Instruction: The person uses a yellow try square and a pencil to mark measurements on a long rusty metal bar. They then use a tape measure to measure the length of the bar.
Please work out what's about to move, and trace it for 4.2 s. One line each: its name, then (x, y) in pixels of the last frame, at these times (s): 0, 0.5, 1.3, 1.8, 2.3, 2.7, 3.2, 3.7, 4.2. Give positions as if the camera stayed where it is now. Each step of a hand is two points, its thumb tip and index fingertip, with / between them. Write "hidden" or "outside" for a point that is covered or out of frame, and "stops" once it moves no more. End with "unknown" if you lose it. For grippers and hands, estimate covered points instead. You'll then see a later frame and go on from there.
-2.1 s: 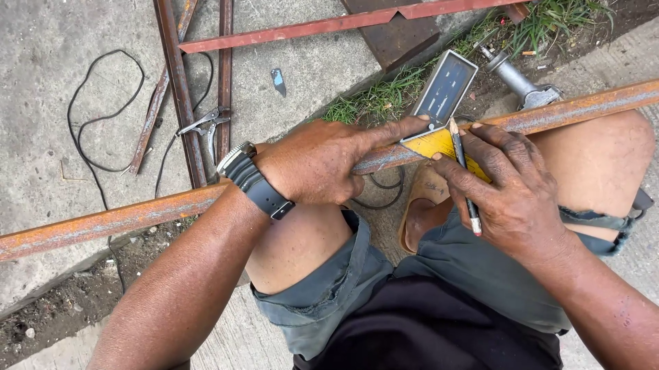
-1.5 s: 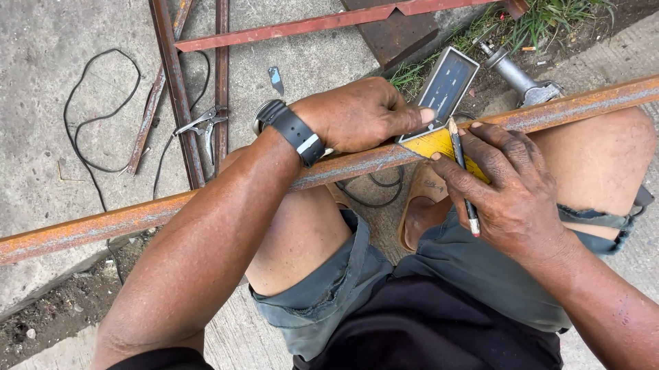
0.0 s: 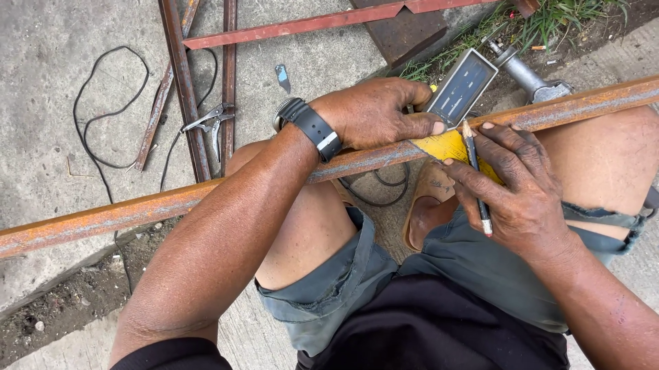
black pencil with red eraser: (477, 178) (474, 178) (485, 210) (480, 195) (477, 191) (469, 179) (484, 186) (475, 178) (475, 180)
right hand: (455, 194)/(449, 163) (451, 184)/(447, 166) (461, 200)/(465, 177) (450, 183)/(447, 165) (447, 179)/(442, 163) (437, 168)/(432, 154) (448, 176)/(444, 161) (436, 166)/(433, 155) (441, 169)/(439, 154)

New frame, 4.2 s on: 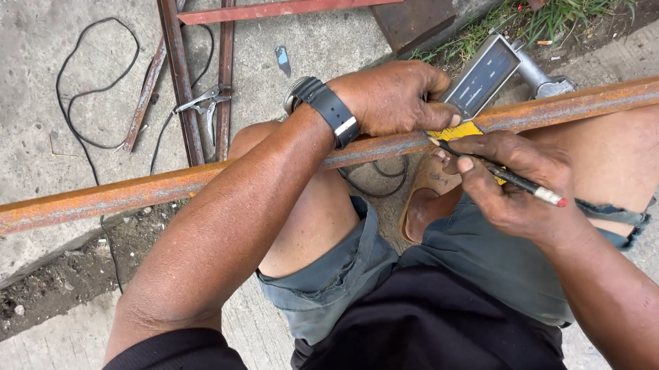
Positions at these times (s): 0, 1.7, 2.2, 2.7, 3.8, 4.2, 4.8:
long rusty orange metal bar: (360, 151) (395, 137) (489, 123) (519, 63) (450, 116) (484, 96) (456, 32)
yellow try square with gray handle: (460, 121) (520, 78) (647, 54) outside (442, 35) (561, 65) outside
black pencil with red eraser: (496, 172) (552, 148) outside outside (507, 85) (596, 132) outside
right hand: (461, 159)/(459, 144) (512, 135)/(530, 93) (606, 97)/(638, 58) outside (454, 115)/(470, 60) (537, 121)/(535, 81) outside

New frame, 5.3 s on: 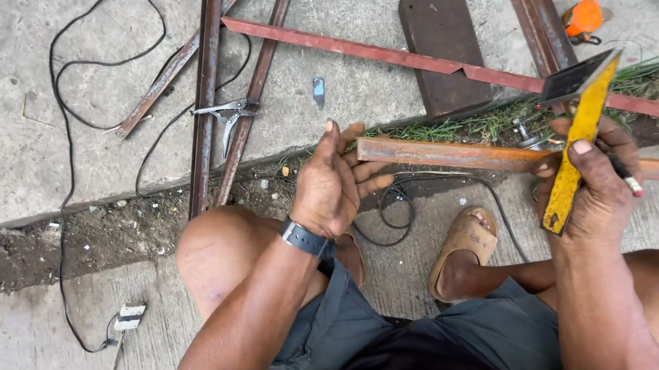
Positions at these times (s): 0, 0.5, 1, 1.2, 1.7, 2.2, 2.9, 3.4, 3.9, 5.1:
long rusty orange metal bar: (507, 159) (503, 170) (519, 155) (524, 152) (527, 158) (550, 145) (511, 161) (503, 167) (504, 165) (496, 150)
yellow try square with gray handle: (588, 111) (605, 111) (647, 107) (647, 113) (615, 118) (579, 122) (494, 127) (428, 142) (417, 147) (420, 140)
black pencil with red eraser: (620, 170) (637, 165) outside outside (644, 172) (611, 170) (524, 181) (461, 196) (445, 204) (514, 106)
left hand: (329, 126)/(364, 127) (363, 153)/(368, 149) (385, 152)/(390, 175) (359, 155)/(357, 159) (354, 155)/(355, 147) (365, 109)/(390, 96) (314, 151)/(367, 133) (360, 166)/(370, 154) (411, 169)/(383, 150) (400, 154)/(386, 131)
right hand: (574, 149)/(583, 126) (590, 140)/(600, 121) (628, 138)/(635, 114) (626, 145)/(638, 126) (590, 155)/(618, 131) (554, 163)/(587, 131) (480, 177)/(504, 158) (425, 193)/(435, 177) (414, 201)/(417, 185) (456, 125)/(481, 70)

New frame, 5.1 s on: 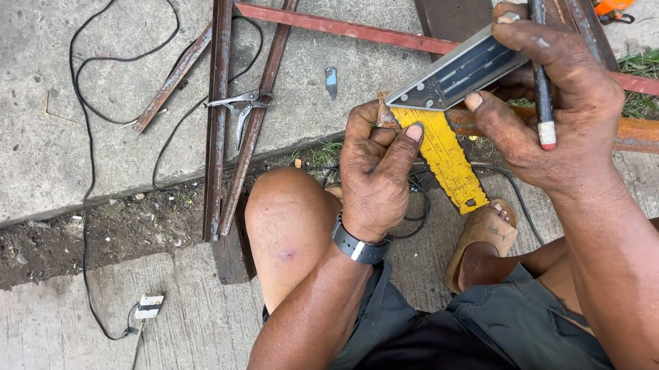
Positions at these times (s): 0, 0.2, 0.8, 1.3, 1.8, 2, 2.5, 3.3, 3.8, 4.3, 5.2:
long rusty orange metal bar: (520, 123) (519, 124) (514, 108) (517, 103) (518, 103) (519, 103) (521, 102) (522, 97) (513, 98) (522, 95) (520, 96)
yellow try square with gray handle: (438, 115) (435, 115) (439, 95) (438, 90) (439, 90) (439, 90) (440, 88) (445, 80) (451, 83) (458, 81) (461, 88)
black pencil with red eraser: (541, 72) (536, 71) (544, 51) (543, 45) (545, 47) (545, 48) (559, 50) (481, 134) (484, 146) (463, 148) (534, 144)
left hand: (416, 132)/(401, 109) (414, 131)/(398, 112) (423, 108)/(405, 84) (422, 102)/(408, 81) (420, 102)/(407, 78) (421, 103)/(405, 78) (419, 103)/(404, 77) (430, 107)/(422, 76) (438, 104)/(427, 75) (439, 109)/(427, 75) (446, 108)/(427, 77)
right hand: (476, 98)/(504, 35) (474, 96)/(499, 36) (475, 72)/(499, 4) (475, 64)/outside (475, 64)/outside (475, 64)/outside (482, 56)/(511, 7) (434, 125)/(445, 107) (435, 133)/(438, 122) (428, 118)/(419, 113) (472, 133)/(479, 115)

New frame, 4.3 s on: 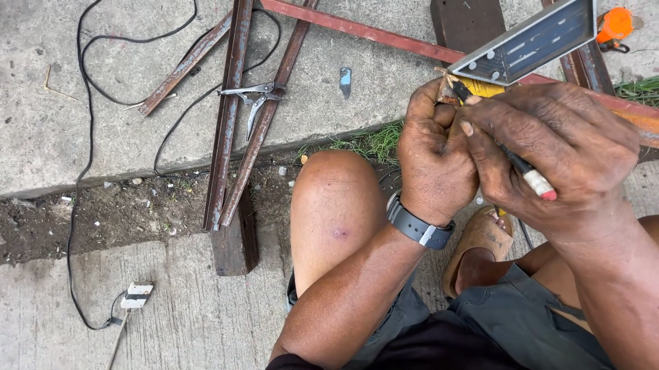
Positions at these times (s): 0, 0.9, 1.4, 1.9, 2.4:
black pencil with red eraser: (505, 144) (572, 145) (526, 150) (512, 152) (555, 152)
right hand: (473, 114)/(464, 109) (513, 132)/(519, 116) (486, 135)/(488, 111) (474, 151)/(477, 117) (498, 133)/(504, 120)

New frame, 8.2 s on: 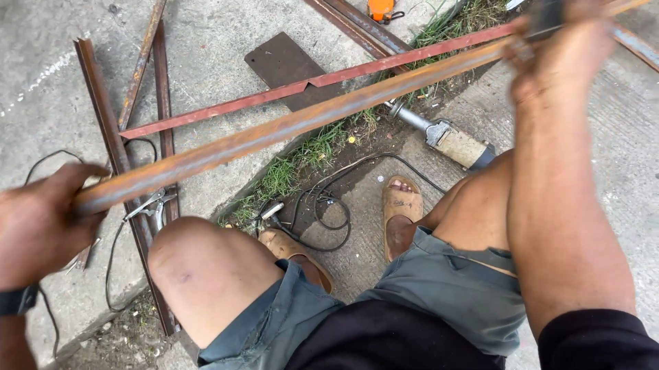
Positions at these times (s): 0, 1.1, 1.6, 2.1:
long rusty orange metal bar: (345, 105) (311, 196) (326, 223) (342, 228)
yellow try square with gray handle: (548, 18) (308, 114) (215, 211) (243, 178)
black pencil with red eraser: hidden (340, 174) (291, 239) (303, 234)
right hand: outside/(551, 4) (322, 169)/(315, 158) (264, 233)/(257, 220) (276, 228)/(269, 216)

